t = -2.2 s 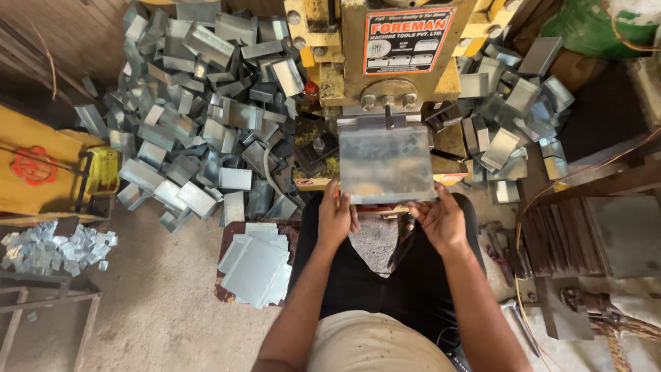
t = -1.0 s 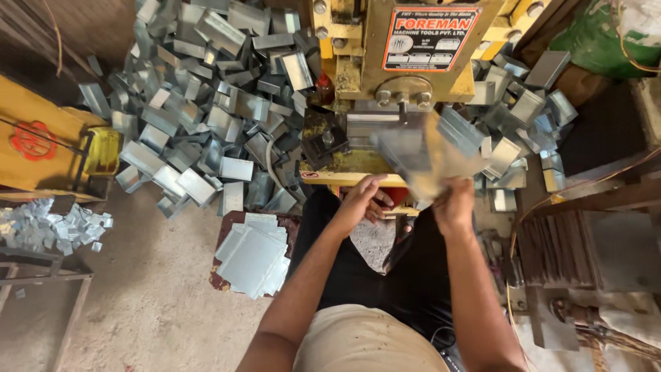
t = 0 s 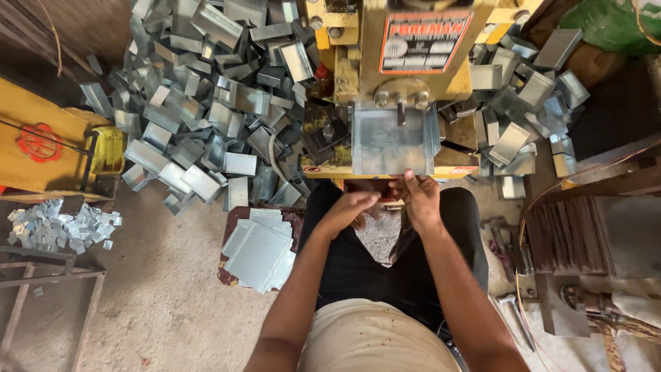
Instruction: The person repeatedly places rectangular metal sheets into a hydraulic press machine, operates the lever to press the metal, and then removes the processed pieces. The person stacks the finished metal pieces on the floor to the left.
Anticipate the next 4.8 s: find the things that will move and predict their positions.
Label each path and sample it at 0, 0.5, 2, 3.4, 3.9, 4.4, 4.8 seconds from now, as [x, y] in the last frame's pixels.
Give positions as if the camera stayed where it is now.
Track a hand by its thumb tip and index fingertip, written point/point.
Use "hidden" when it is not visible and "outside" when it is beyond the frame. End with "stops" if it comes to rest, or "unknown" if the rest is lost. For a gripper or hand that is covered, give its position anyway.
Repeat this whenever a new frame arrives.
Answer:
galvanized metal sheet: [393, 141] [402, 121] [399, 120] [580, 64] stops
galvanized metal sheet: [257, 255] [257, 255] [257, 255] [258, 251] [253, 253] [287, 187] [394, 165]
left hand: [376, 195]/[380, 194] [408, 138]/[409, 153] [363, 146]/[342, 141] [264, 246]/[233, 247] [246, 264]/[238, 277] [263, 216]/[265, 225] [359, 177]/[360, 176]
right hand: [409, 171]/[400, 173] [451, 173]/[419, 174] [414, 147]/[437, 128] [566, 160]/[538, 165] [523, 190]/[510, 193] [407, 220]/[402, 202] [426, 194]/[426, 180]

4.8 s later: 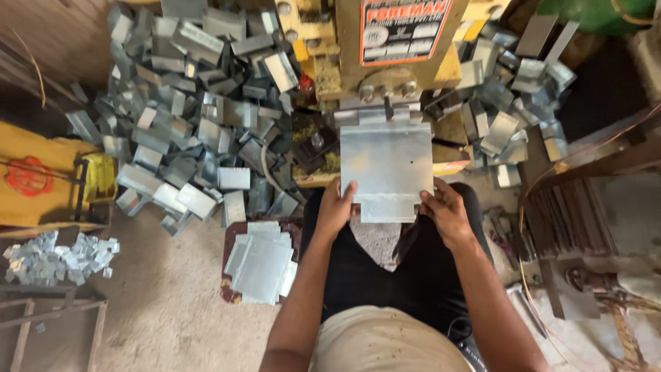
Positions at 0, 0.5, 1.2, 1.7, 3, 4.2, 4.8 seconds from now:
galvanized metal sheet: [386, 167] [387, 151] [391, 146] [393, 146] [398, 129] [385, 135] [387, 126]
left hand: [353, 182]/[354, 180] [346, 171]/[353, 170] [325, 170]/[354, 165] [384, 185]/[382, 171] [320, 166]/[351, 166] [367, 185]/[370, 182] [388, 142]/[392, 160]
right hand: [421, 192]/[420, 178] [430, 167]/[433, 147] [456, 133]/[434, 134] [442, 229]/[426, 228] [465, 140]/[430, 146] [403, 171]/[397, 173] [419, 174]/[415, 176]

